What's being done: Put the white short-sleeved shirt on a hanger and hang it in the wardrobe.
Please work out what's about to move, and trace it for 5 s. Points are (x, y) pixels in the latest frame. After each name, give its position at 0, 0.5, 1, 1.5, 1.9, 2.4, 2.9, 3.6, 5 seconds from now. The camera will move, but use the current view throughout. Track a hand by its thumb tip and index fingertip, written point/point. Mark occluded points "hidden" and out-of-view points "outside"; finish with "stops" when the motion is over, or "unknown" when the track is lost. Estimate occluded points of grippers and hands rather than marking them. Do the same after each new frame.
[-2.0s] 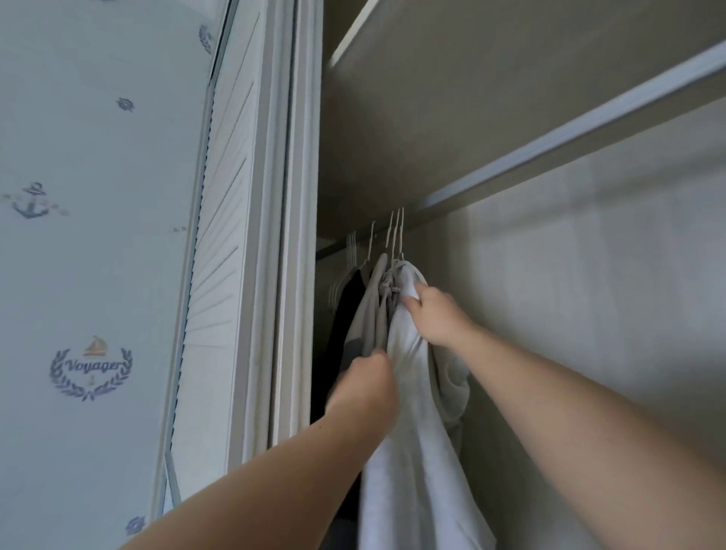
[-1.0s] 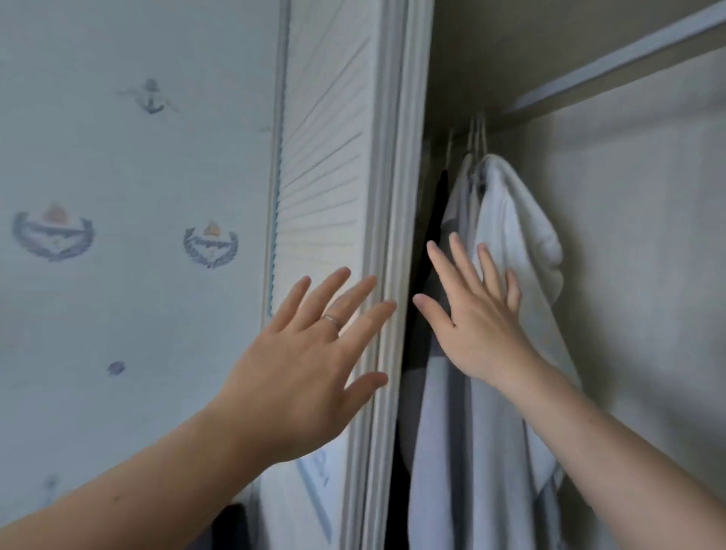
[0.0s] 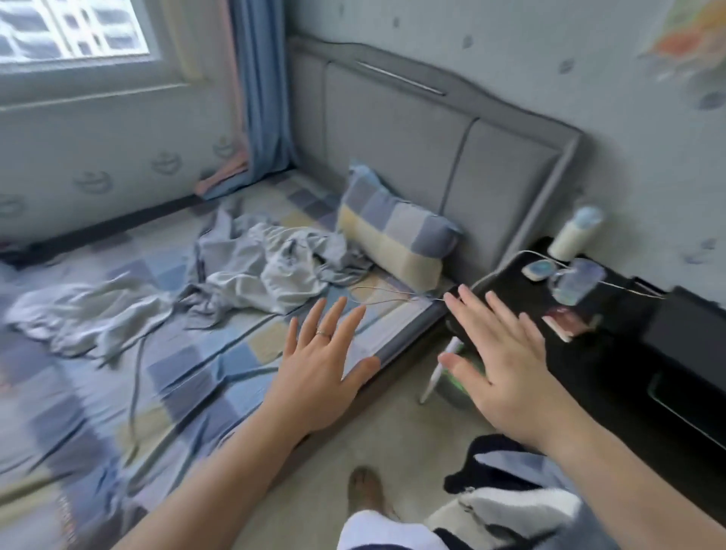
white sweatshirt with black lettering: (284, 266) (284, 266) (284, 266) (284, 266) (273, 284) (273, 294) (262, 319) (281, 333) (281, 275)
left hand: (376, 353)/(361, 301) (302, 275)/(287, 258) (292, 276)/(280, 272) (258, 304)/(241, 313) (254, 314)/(249, 313) (248, 364)/(242, 368) (226, 403)/(221, 406) (276, 350)/(278, 344) (271, 272)/(275, 269)
right hand: (444, 349)/(446, 292) (354, 244)/(349, 221) (331, 250)/(327, 240) (276, 291)/(273, 274) (281, 291)/(278, 291) (271, 320)/(275, 322) (263, 370)/(267, 374) (268, 325)/(261, 336) (295, 286)/(277, 268)

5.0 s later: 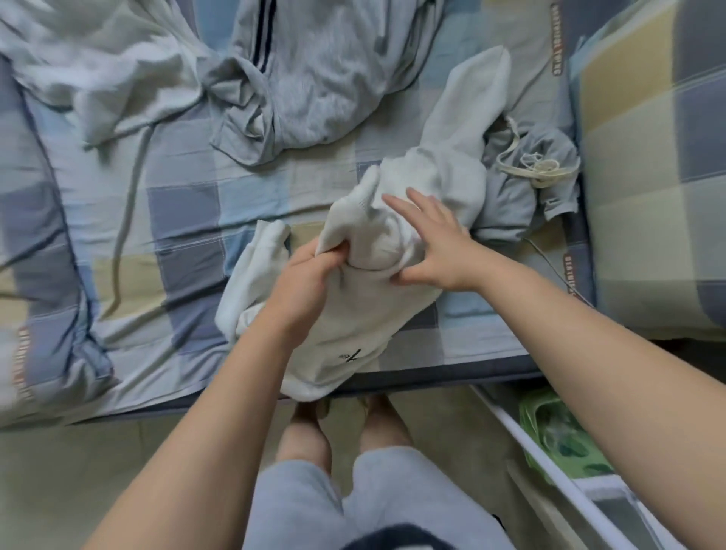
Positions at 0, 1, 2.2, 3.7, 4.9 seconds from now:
white sweatshirt with black lettering: (369, 266) hidden hidden outside outside

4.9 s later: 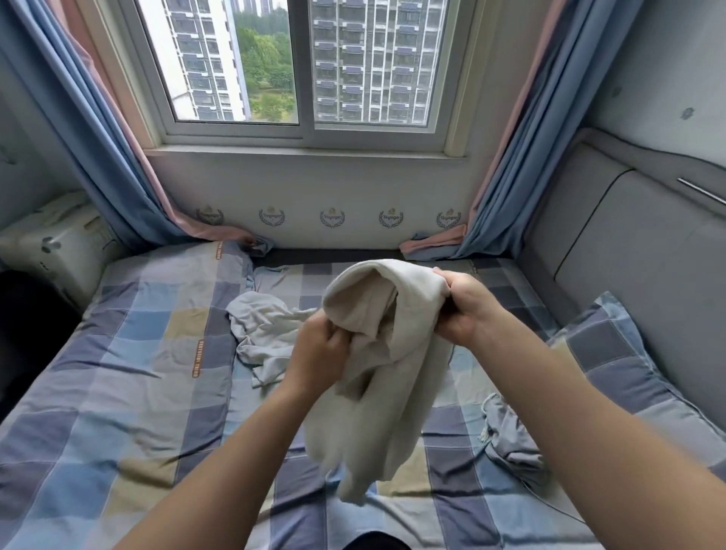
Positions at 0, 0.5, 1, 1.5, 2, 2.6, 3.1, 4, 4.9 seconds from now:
white sweatshirt with black lettering: (374, 374) (346, 398) (321, 439) (360, 423) (397, 422) (412, 406) (499, 424) outside hidden
left hand: (346, 325)/(345, 340) (342, 309)/(349, 330) (326, 332)/(326, 352) (311, 323)/(321, 347) (329, 331)/(343, 327) (318, 347)/(330, 340) (395, 383)/(414, 375) (680, 537)/outside unknown
right hand: (429, 271)/(403, 273) (405, 290)/(406, 281) (364, 396)/(351, 388) (383, 322)/(385, 336) (398, 337)/(408, 332) (491, 325)/(486, 329) (570, 320)/(566, 334) outside unknown

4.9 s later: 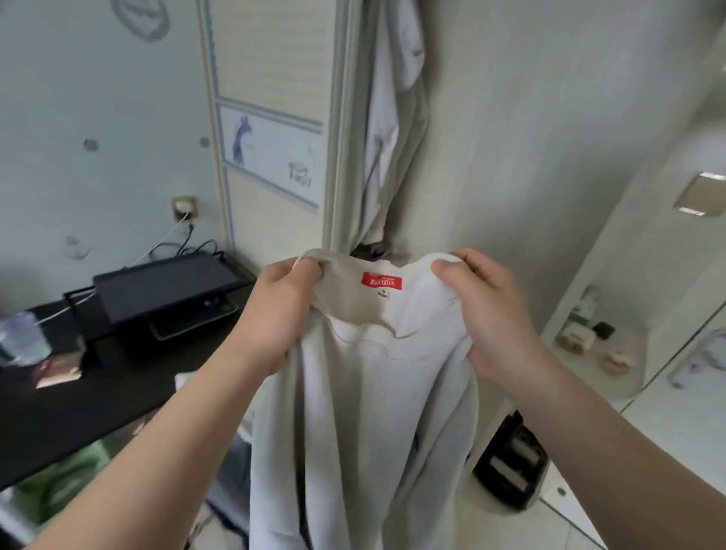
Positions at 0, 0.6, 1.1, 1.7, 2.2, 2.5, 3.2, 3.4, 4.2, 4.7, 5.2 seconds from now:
white sweatshirt with black lettering: (369, 420) (475, 170) (511, 72) (497, 69) (499, 61) (500, 59) (522, 76) (529, 107) (578, 511) outside outside
left hand: (316, 270)/(328, 291) outside/(463, 6) outside outside outside outside outside outside (652, 273)/(673, 275) (661, 484)/(659, 510) (653, 473)/(653, 503)
right hand: (434, 266)/(437, 284) outside/(579, 8) outside outside outside outside outside outside outside outside outside

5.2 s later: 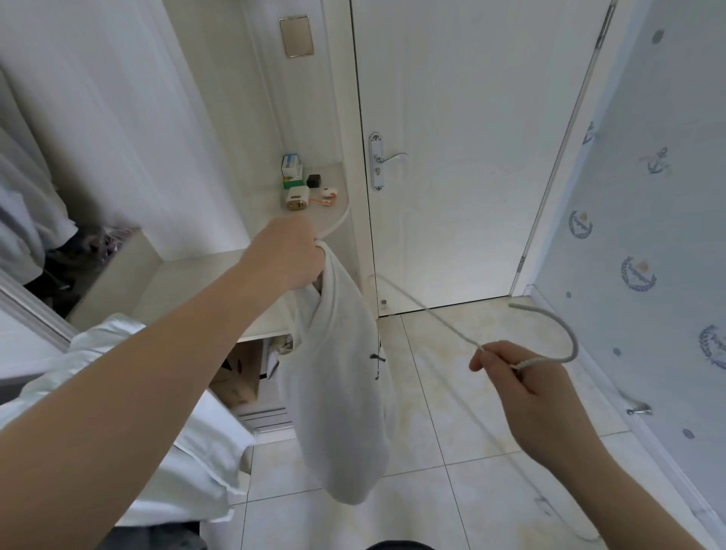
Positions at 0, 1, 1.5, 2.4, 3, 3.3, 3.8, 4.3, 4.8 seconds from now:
white sweatshirt with black lettering: (337, 380) (363, 380) (347, 384) (359, 419) (347, 395) (346, 424) (300, 419) (309, 406) (332, 423)
white wire hanger: (476, 391) (466, 395) (454, 381) (400, 375) (482, 333) (389, 369) (402, 355) (373, 313) (359, 293)
left hand: (305, 247)/(305, 263) (322, 266)/(319, 284) (358, 272)/(333, 290) (374, 281)/(346, 303) (371, 284)/(380, 300) (402, 294)/(384, 320) (345, 323)/(345, 312) (334, 304)/(310, 321) (312, 299)/(308, 308)
right hand: (486, 354)/(474, 377) (489, 372)/(481, 395) (470, 348)/(461, 374) (395, 346)/(389, 373) (474, 298)/(479, 333) (378, 354)/(382, 374) (399, 324)/(396, 349) (420, 295)/(414, 292) (375, 360)/(381, 364)

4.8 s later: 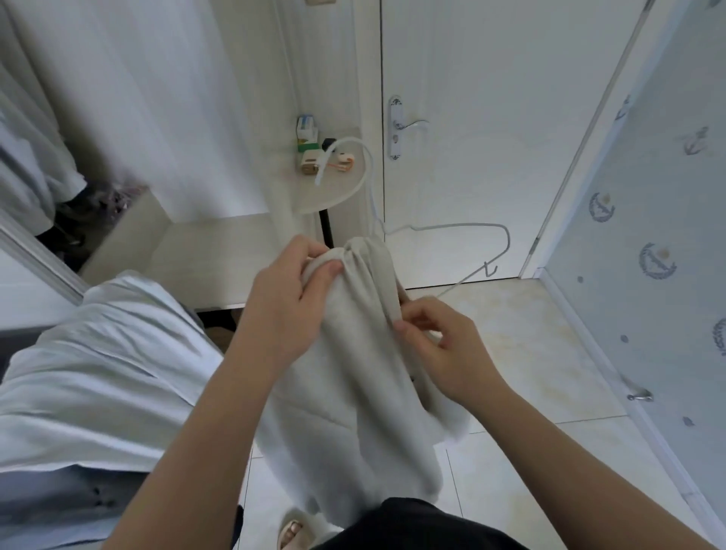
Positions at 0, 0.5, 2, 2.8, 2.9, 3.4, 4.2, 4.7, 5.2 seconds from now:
white sweatshirt with black lettering: (352, 386) (346, 395) (400, 400) (379, 401) (370, 401) (385, 421) (348, 365) (376, 380) (418, 391)
white wire hanger: (386, 255) (378, 282) (458, 313) (447, 327) (447, 322) (405, 325) (344, 285) (395, 286) (435, 271)
left hand: (335, 259)/(332, 267) (320, 286)/(322, 293) (281, 308)/(294, 317) (255, 318)/(270, 310) (252, 317)/(263, 304) (304, 323)/(306, 320) (233, 298)/(240, 293) (275, 286)/(286, 287) (218, 290)/(238, 274)
right hand: (395, 326)/(401, 330) (424, 384)/(424, 382) (448, 283)/(476, 317) (443, 303)/(473, 332) (436, 298)/(470, 330) (391, 299)/(409, 328) (518, 290)/(510, 297) (460, 287)/(467, 307) (507, 275)/(512, 296)

